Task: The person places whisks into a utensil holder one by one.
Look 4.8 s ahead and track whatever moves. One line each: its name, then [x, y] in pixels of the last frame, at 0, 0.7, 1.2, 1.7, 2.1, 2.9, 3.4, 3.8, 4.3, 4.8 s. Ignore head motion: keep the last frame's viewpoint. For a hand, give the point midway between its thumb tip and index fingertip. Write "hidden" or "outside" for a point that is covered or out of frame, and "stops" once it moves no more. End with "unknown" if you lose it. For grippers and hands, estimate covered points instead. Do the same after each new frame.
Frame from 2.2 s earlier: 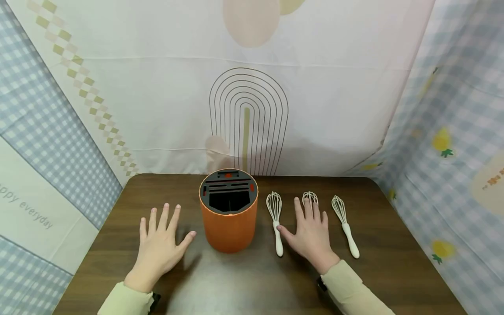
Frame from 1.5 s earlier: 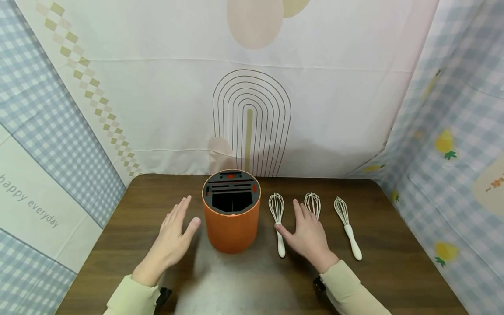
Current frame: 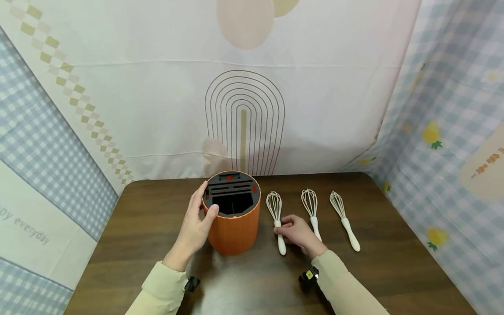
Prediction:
white balloon whisk: [277, 222] [278, 223] [279, 222] [283, 205] [290, 189] [285, 171] [266, 179] [260, 183] [250, 190] [246, 194]
right hand: [279, 225] [279, 230] [280, 228] [284, 211] [289, 193] [283, 173] [263, 183] [258, 185] [253, 187] [248, 193]

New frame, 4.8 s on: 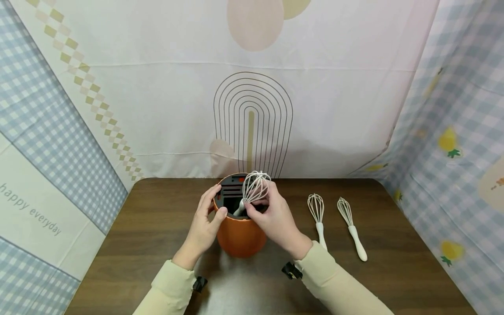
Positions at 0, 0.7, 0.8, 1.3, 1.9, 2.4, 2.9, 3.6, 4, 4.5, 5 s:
white balloon whisk: [250, 195] [238, 199] [237, 198] [230, 199] [232, 198] [238, 205] stops
right hand: [253, 194] [249, 196] [247, 196] [242, 194] [240, 198] [252, 197] [287, 196] [313, 208] [320, 214] [320, 220] [322, 223]

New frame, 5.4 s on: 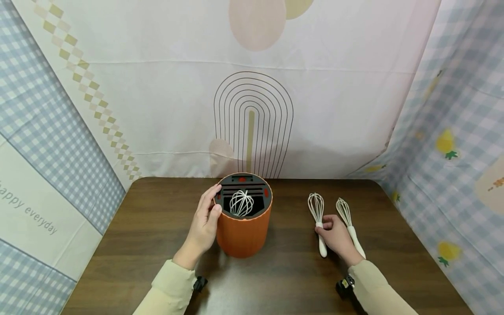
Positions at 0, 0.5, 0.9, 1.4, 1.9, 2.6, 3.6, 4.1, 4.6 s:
white balloon whisk: [319, 224] [321, 212] [318, 193] [310, 177] [291, 177] [249, 186] [257, 201] [249, 204] [250, 204]
right hand: [322, 223] [323, 212] [320, 197] [309, 182] [291, 180] [253, 196] [255, 199] [246, 203] [255, 197]

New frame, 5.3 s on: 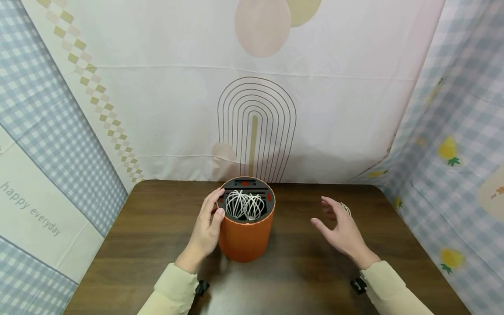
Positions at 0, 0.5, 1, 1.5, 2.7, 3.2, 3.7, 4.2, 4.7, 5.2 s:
narrow white whisk: [352, 232] [352, 232] [352, 232] [353, 234] [336, 207] [317, 190] [304, 176] [292, 176] [284, 177] [278, 178]
right hand: [319, 209] [346, 216] [356, 223] [353, 231] [334, 210] [312, 194] [297, 182] [285, 180] [278, 183] [274, 185]

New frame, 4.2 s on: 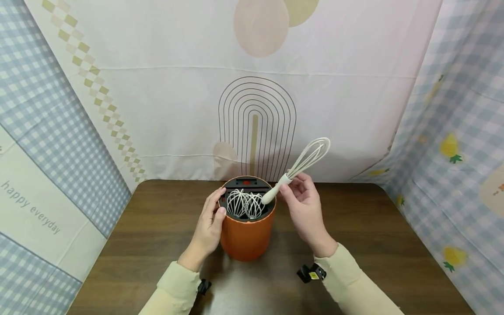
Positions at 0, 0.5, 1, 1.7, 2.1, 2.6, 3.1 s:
narrow white whisk: [291, 175] [283, 176] [278, 176] [275, 176] [273, 178] [266, 190] [265, 187]
right hand: [286, 179] [278, 182] [274, 183] [272, 183] [270, 186] [270, 185] [272, 180]

